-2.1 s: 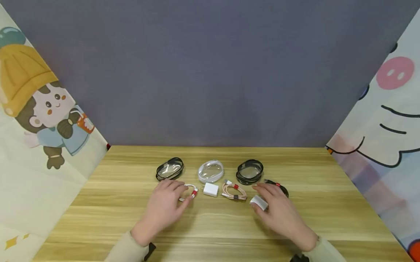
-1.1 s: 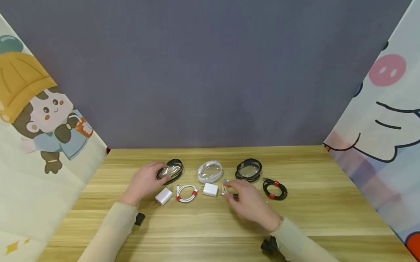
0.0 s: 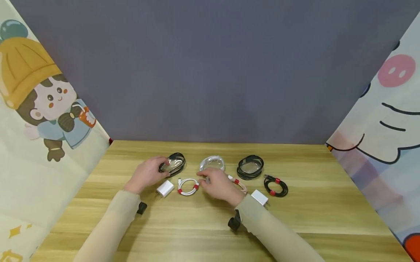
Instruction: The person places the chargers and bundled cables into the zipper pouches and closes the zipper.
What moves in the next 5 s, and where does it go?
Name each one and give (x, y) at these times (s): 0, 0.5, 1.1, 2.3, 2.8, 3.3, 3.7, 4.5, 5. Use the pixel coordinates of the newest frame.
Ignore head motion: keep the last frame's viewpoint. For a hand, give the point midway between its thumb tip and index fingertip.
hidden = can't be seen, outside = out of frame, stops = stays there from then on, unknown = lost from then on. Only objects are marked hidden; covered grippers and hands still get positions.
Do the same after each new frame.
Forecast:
coiled white cable with red ties: (188, 187) (188, 187) (188, 187) (186, 187) (190, 187) (189, 184) (186, 178) (180, 176) (178, 175)
right hand: (199, 179) (197, 179) (193, 179) (192, 182) (196, 179) (195, 176) (195, 173) (188, 169) (186, 168)

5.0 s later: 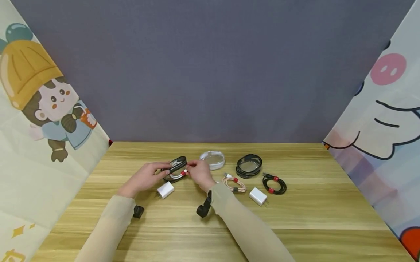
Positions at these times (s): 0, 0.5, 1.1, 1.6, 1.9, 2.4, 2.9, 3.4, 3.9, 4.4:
right hand: (186, 167) (186, 167) (188, 167) (186, 168) (188, 168) (182, 174) (169, 186) (168, 190) stops

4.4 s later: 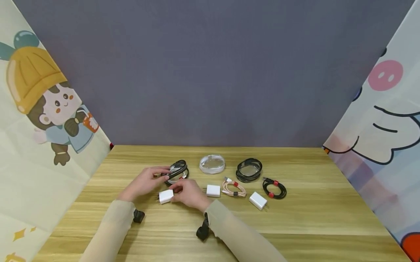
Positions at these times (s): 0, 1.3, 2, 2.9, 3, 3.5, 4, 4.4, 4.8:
white USB wall charger: (166, 196) (178, 187) (181, 177) stops
right hand: (170, 196) (182, 187) (186, 177) (185, 174) (185, 174) (185, 175) (182, 178) (181, 178) (189, 173)

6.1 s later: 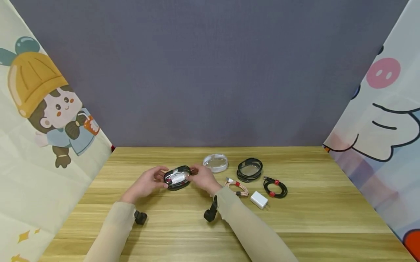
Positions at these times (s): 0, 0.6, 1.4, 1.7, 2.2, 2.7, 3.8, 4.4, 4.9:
left hand: (169, 179) (173, 185) (176, 187) (176, 187) (177, 186) (176, 186) stops
right hand: (188, 174) (190, 177) (187, 174) (188, 176) (190, 174) (191, 175) (195, 187) (189, 192) (190, 187)

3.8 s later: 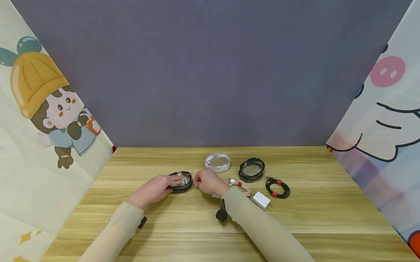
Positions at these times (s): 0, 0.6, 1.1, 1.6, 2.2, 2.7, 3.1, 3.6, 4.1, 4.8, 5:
right hand: (197, 187) (191, 192) (192, 188) (193, 181) (193, 181) (194, 182) (194, 183) (194, 185) (193, 187) (192, 192) (191, 195)

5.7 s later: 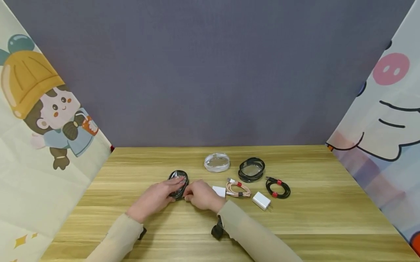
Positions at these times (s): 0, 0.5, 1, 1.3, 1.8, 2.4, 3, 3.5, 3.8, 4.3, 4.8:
right hand: (185, 200) (190, 191) (190, 187) (190, 188) (191, 191) (190, 194) (188, 199) (183, 203) stops

